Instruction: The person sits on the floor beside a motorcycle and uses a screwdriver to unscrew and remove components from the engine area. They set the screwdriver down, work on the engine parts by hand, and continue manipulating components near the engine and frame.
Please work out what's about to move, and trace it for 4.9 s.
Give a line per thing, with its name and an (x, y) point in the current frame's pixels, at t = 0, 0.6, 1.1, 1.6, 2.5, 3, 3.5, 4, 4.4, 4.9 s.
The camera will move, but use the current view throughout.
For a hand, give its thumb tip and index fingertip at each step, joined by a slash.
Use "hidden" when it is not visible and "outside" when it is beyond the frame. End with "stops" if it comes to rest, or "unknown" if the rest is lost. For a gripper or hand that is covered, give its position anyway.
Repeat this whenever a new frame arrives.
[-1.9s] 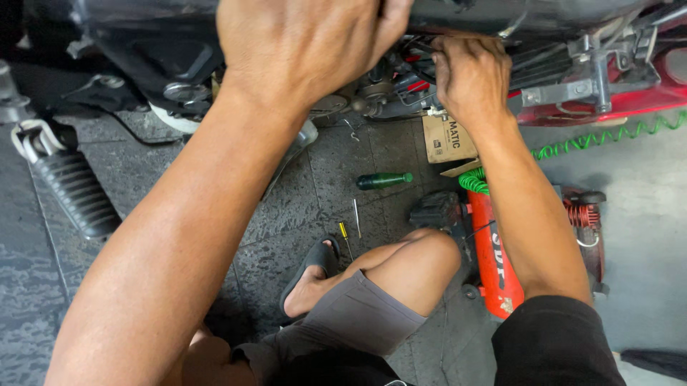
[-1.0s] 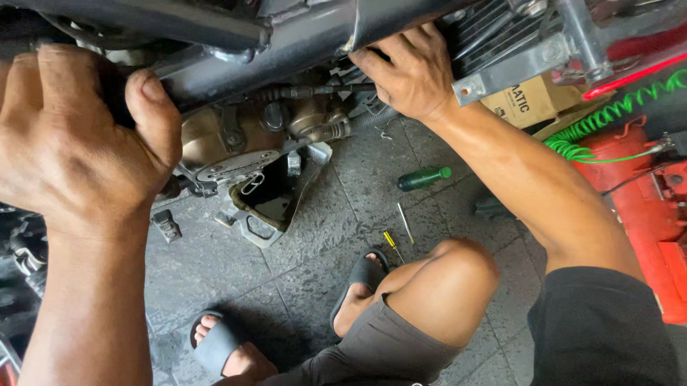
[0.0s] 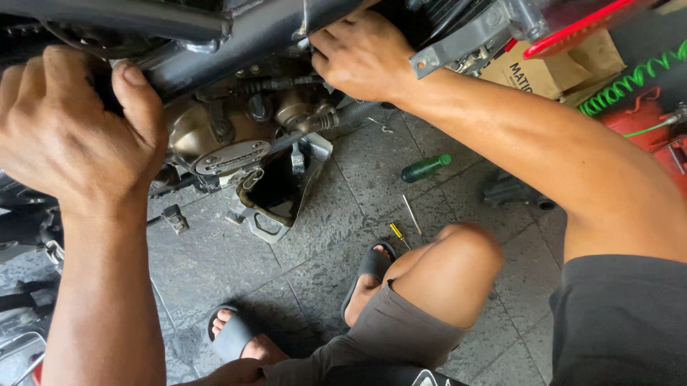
small flat metal bracket: hidden hidden hidden (349, 113) (348, 158) (370, 133) hidden hidden hidden hidden
left hand: (112, 97)/(97, 111) (118, 95)/(104, 112) (122, 85)/(100, 104) (133, 97)/(108, 117) (162, 130)/(134, 113) (339, 162)/(352, 134) (319, 58)/(324, 35) (331, 38)/(328, 20) (339, 32)/(329, 39) (334, 32)/(327, 25)
right hand: (332, 64)/(335, 53) (337, 63)/(336, 54) (377, 76)/(378, 71) (353, 111)/(357, 106) (351, 158)/(354, 155) (363, 140)/(363, 139) unknown

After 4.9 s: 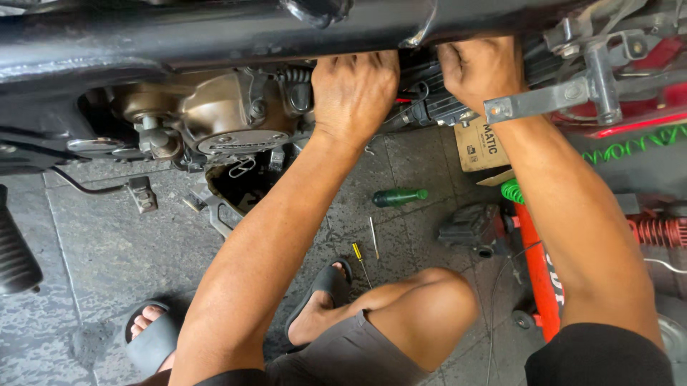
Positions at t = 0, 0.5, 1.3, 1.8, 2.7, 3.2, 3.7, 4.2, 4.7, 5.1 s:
left hand: (378, 51)/(372, 42) (373, 55)/(366, 55) (377, 59)/(375, 56) (376, 55)/(374, 50) (377, 54)/(374, 54) (376, 55)/(374, 54) (373, 58)/(370, 63) (353, 68)/(350, 55) (298, 63)/(317, 49) (325, 44)/(338, 41)
right hand: (448, 45)/(429, 34) (436, 51)/(430, 48) (423, 47)/(430, 26) (425, 48)/(429, 26) (420, 48)/(419, 34) (423, 46)/(422, 27) (416, 47)/(416, 23) (401, 132)/(395, 130) (320, 153)/(309, 144) (307, 148)/(297, 139)

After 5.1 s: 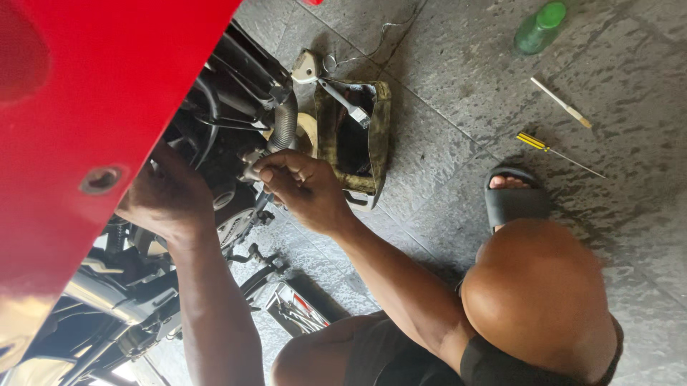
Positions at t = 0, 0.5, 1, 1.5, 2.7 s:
left hand: (144, 142)/(143, 125) (170, 118)/(157, 111) (169, 127)/(151, 118) (183, 117)/(164, 105) (182, 124)/(154, 111)
right hand: (263, 176)/(256, 173) (266, 175)/(258, 174) (224, 169)/(235, 177) (226, 153)/(211, 134) (233, 150)/(223, 139)

